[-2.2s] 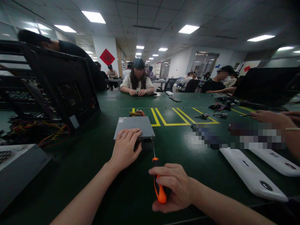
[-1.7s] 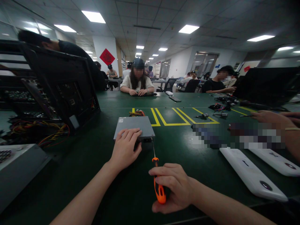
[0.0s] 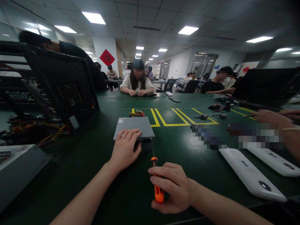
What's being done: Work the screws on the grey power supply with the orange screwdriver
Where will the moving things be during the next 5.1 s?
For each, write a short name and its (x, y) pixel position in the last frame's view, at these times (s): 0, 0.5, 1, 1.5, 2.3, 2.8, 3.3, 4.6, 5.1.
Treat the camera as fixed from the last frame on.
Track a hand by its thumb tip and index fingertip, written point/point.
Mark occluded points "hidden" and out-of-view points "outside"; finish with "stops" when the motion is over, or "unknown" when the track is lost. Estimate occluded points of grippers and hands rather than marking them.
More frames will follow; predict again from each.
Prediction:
orange and black screwdriver: (156, 171) (156, 171) (156, 172) (157, 169) (159, 170) (160, 168) (160, 167) (163, 166) (160, 168)
left hand: (140, 143)/(143, 133) (140, 143)/(143, 133) (140, 143)/(143, 133) (140, 143)/(143, 133) (140, 143)/(143, 133) (142, 152)/(151, 144) (143, 152)/(152, 142) stops
right hand: (155, 209)/(151, 182) (154, 212)/(152, 182) (156, 213)/(154, 182) (159, 210)/(154, 180) (161, 208)/(158, 179) (164, 205)/(159, 175) (162, 204)/(156, 174) (161, 200)/(161, 173) (160, 208)/(159, 174)

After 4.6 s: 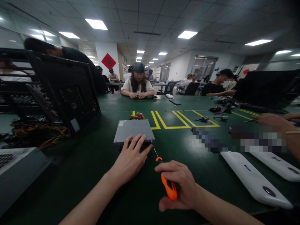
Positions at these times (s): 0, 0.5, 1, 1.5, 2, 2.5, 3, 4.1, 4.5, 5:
orange and black screwdriver: (163, 170) (160, 172) (160, 173) (161, 178) (154, 176) (156, 173) (157, 178) (161, 177) (169, 161) (176, 159)
left hand: (146, 156)/(153, 145) (146, 156)/(152, 145) (147, 156)/(152, 145) (139, 148)/(144, 143) (139, 146)/(144, 135) (139, 147)/(144, 136) (140, 148)/(144, 136) (145, 159)/(145, 160) (143, 147)/(145, 150) (144, 146)/(145, 148)
right hand: (161, 206)/(161, 177) (160, 214)/(159, 178) (161, 213)/(160, 181) outside/(156, 194) (156, 214)/(149, 191) (160, 210)/(151, 184) (162, 218)/(152, 192) (161, 208)/(159, 188) (178, 179)/(172, 168) (195, 166)/(187, 160)

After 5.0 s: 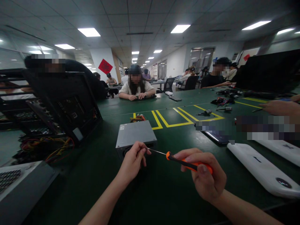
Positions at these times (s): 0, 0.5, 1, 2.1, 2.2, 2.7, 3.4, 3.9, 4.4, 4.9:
orange and black screwdriver: (177, 160) (177, 160) (177, 163) (167, 167) (167, 167) (166, 166) (161, 174) (158, 178) (155, 179) (156, 176)
left hand: (145, 149)/(147, 150) (145, 149)/(147, 150) (146, 147)/(147, 147) (148, 150)/(146, 141) (147, 150)/(145, 141) (148, 151)/(144, 136) (147, 151)/(144, 138) (147, 152)/(144, 138) (145, 152)/(143, 138) (142, 149)/(142, 147)
right hand: (198, 166)/(188, 161) (196, 167)/(187, 162) (197, 173)/(187, 166) (180, 183)/(170, 176) (178, 182)/(169, 175) (176, 182)/(168, 176) (168, 196)/(162, 192) (160, 201)/(156, 195) (161, 219)/(150, 196) (158, 196)/(155, 190)

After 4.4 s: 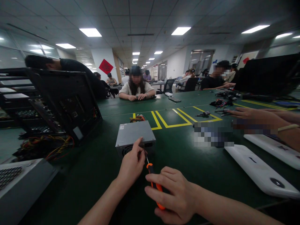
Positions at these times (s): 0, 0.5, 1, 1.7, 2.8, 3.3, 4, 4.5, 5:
orange and black screwdriver: (153, 176) (154, 174) (157, 173) (159, 179) (165, 184) (163, 184) (158, 177) (158, 175) (156, 175)
left hand: (144, 151)/(143, 138) (141, 148)/(142, 146) (143, 152)/(144, 155) (143, 148)/(147, 150) (147, 152)/(148, 150) (148, 152)/(149, 151) (145, 149)/(147, 150) stops
right hand: (158, 214)/(148, 193) (156, 193)/(153, 187) (159, 190)/(156, 188) (163, 203)/(158, 198) (170, 205)/(165, 204) (164, 208)/(161, 205) (161, 199)/(158, 195) (160, 196)/(158, 193) (158, 195)/(156, 193)

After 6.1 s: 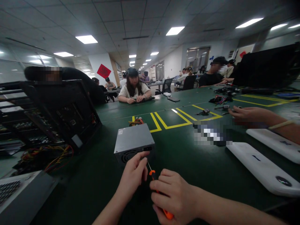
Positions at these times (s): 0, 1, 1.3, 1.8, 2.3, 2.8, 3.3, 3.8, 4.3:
orange and black screwdriver: (156, 184) (157, 181) (154, 186) (149, 191) (149, 187) (156, 189) (154, 188) (156, 184) (155, 185)
left hand: (147, 157)/(150, 153) (136, 153)/(140, 143) (136, 154)/(139, 143) (137, 153)/(138, 144) stops
right hand: (157, 206)/(157, 202) (161, 193)/(153, 176) (151, 184)/(151, 182) (149, 179)/(145, 185) (150, 177)/(143, 182) (155, 177)/(152, 181) (153, 178)/(152, 181) (154, 175)/(151, 177) (153, 176)/(152, 181)

